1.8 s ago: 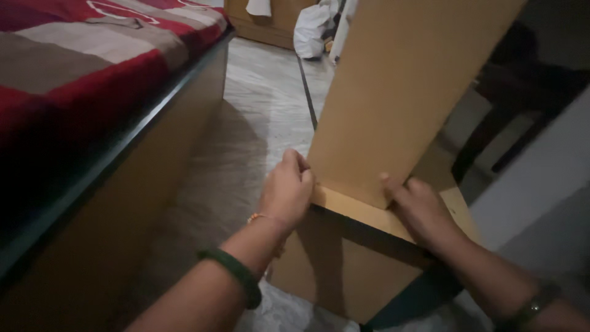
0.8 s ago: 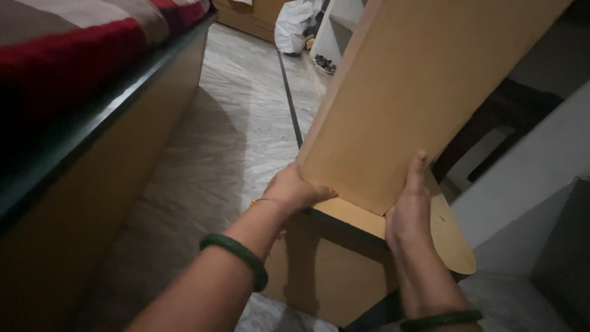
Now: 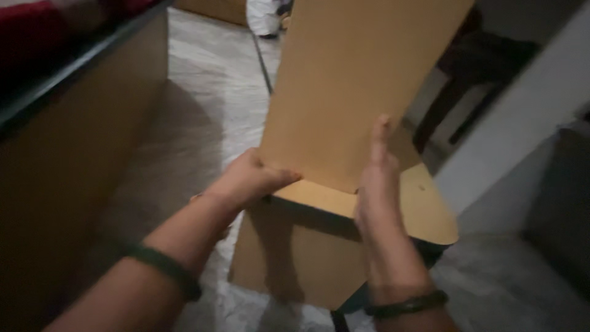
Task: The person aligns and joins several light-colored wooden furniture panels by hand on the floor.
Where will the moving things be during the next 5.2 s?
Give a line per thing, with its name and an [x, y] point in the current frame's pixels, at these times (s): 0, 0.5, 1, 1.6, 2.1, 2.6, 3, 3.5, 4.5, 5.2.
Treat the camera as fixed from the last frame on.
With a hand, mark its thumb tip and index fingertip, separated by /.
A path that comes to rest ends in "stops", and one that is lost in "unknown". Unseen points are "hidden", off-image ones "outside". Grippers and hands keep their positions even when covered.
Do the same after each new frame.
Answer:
light wooden dressing table with tall upright cabinet: [332, 148] [334, 149] [331, 146] [329, 147] [329, 146] [328, 148] [329, 148] [317, 146] [312, 138] [319, 145]
left hand: [296, 175]/[297, 164] [296, 174]/[274, 165] [301, 174]/[269, 173] [295, 170]/[279, 173] [293, 171]/[273, 177] [291, 173]/[266, 171] [296, 174]/[268, 174] [264, 185]/[251, 187] [391, 213]/[387, 182] [387, 214]/[384, 182]
right hand: [385, 122]/[359, 137] [383, 122]/[351, 133] [377, 121]/[364, 135] [363, 121]/[341, 138] [363, 116]/[350, 135] [370, 120]/[352, 145] [387, 130]/[373, 129] [385, 196]/[385, 198] [398, 190]/[380, 193] [407, 186]/[383, 186]

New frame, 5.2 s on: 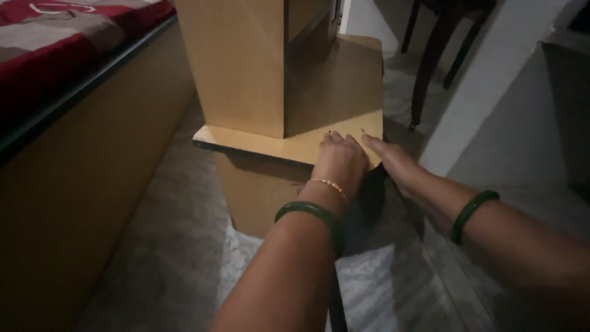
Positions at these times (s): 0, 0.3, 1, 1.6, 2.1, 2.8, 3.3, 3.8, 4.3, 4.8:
light wooden dressing table with tall upright cabinet: [272, 103] [269, 105] [270, 112] [265, 109] [261, 103] stops
left hand: [350, 166]/[346, 134] [349, 162]/[342, 135] [349, 172]/[346, 140] [262, 155]/[253, 157] [195, 125]/[197, 133] [217, 124]/[220, 127] [235, 128]/[223, 132] [234, 129]/[215, 130] [231, 127]/[217, 135] [232, 129]/[221, 132]
right hand: [367, 135]/[355, 140] [363, 140]/[357, 146] [369, 144]/[361, 153] [353, 135]/[370, 110] [264, 110]/[274, 119] [244, 94]/[252, 100] [253, 88]/[261, 108] [262, 79]/[271, 119] [263, 81]/[287, 116] [262, 78]/[281, 117]

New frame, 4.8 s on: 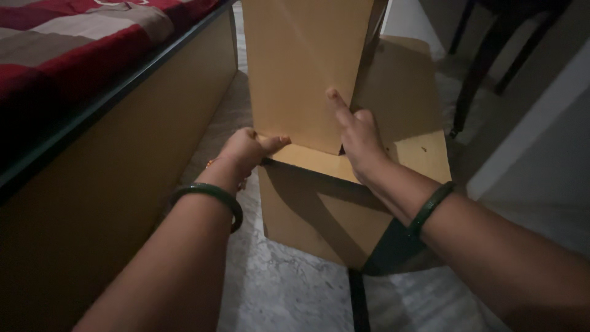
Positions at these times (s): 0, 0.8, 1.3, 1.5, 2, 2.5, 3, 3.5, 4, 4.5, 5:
light wooden dressing table with tall upright cabinet: [323, 115] [326, 116] [320, 113] [319, 111] [317, 109] [322, 112] [318, 114] [312, 113] [324, 117] [322, 122] [316, 126]
left hand: [290, 140]/[275, 140] [290, 143]/[266, 146] [287, 141]/[264, 142] [286, 139]/[264, 145] [281, 139]/[262, 145] [282, 140]/[272, 145] [280, 143]/[270, 152] [271, 142]/[264, 150] [282, 144]/[275, 152] [291, 136]/[270, 148] [286, 144]/[277, 148]
right hand: [332, 93]/[345, 133] [333, 91]/[327, 124] [338, 87]/[322, 107] [342, 86]/[329, 112] [337, 83]/[338, 110] [350, 83]/[351, 114] [340, 82]/[345, 107] [348, 83]/[375, 105] [353, 84]/[368, 112] [337, 92]/[352, 102] [334, 94]/[333, 101]

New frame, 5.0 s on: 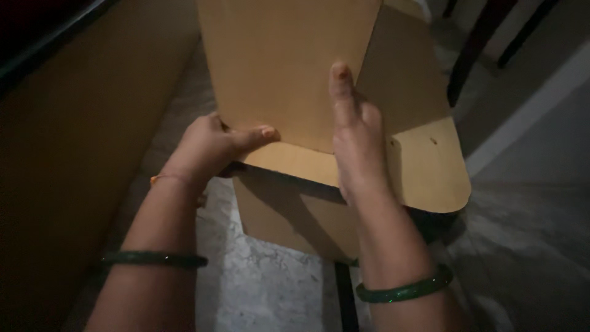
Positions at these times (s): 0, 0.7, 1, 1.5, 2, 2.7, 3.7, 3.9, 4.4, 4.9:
light wooden dressing table with tall upright cabinet: [312, 111] [303, 104] [306, 103] [303, 98] [304, 100] [316, 106] [307, 101] [307, 103] [305, 103] [307, 108]
left hand: [273, 133]/[260, 135] [270, 133]/[250, 133] [268, 130]/[241, 134] [269, 132]/[238, 126] [271, 134]/[253, 128] [267, 139]/[235, 150] [400, 198]/[417, 150] stops
right hand: [343, 71]/[332, 75] [338, 64]/[324, 80] [341, 67]/[347, 69] [339, 64]/[338, 74] [332, 70]/[327, 95] [426, 133]/[441, 112] [441, 142]/[421, 151] [442, 144]/[423, 145] [439, 144]/[423, 150] [443, 149]/[421, 157]

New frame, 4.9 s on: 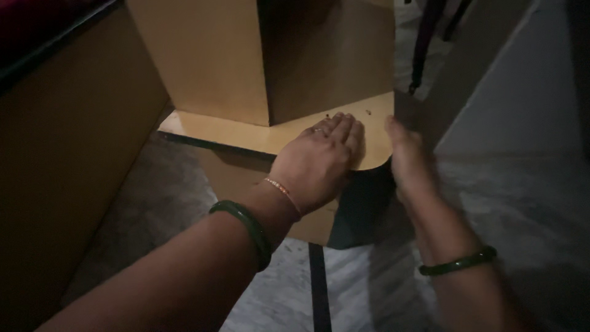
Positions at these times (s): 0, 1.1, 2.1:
light wooden dressing table with tall upright cabinet: [258, 90] [258, 90] [266, 77]
right hand: [392, 121]/[377, 132] [391, 123]/[378, 132] [393, 140]/[386, 144]

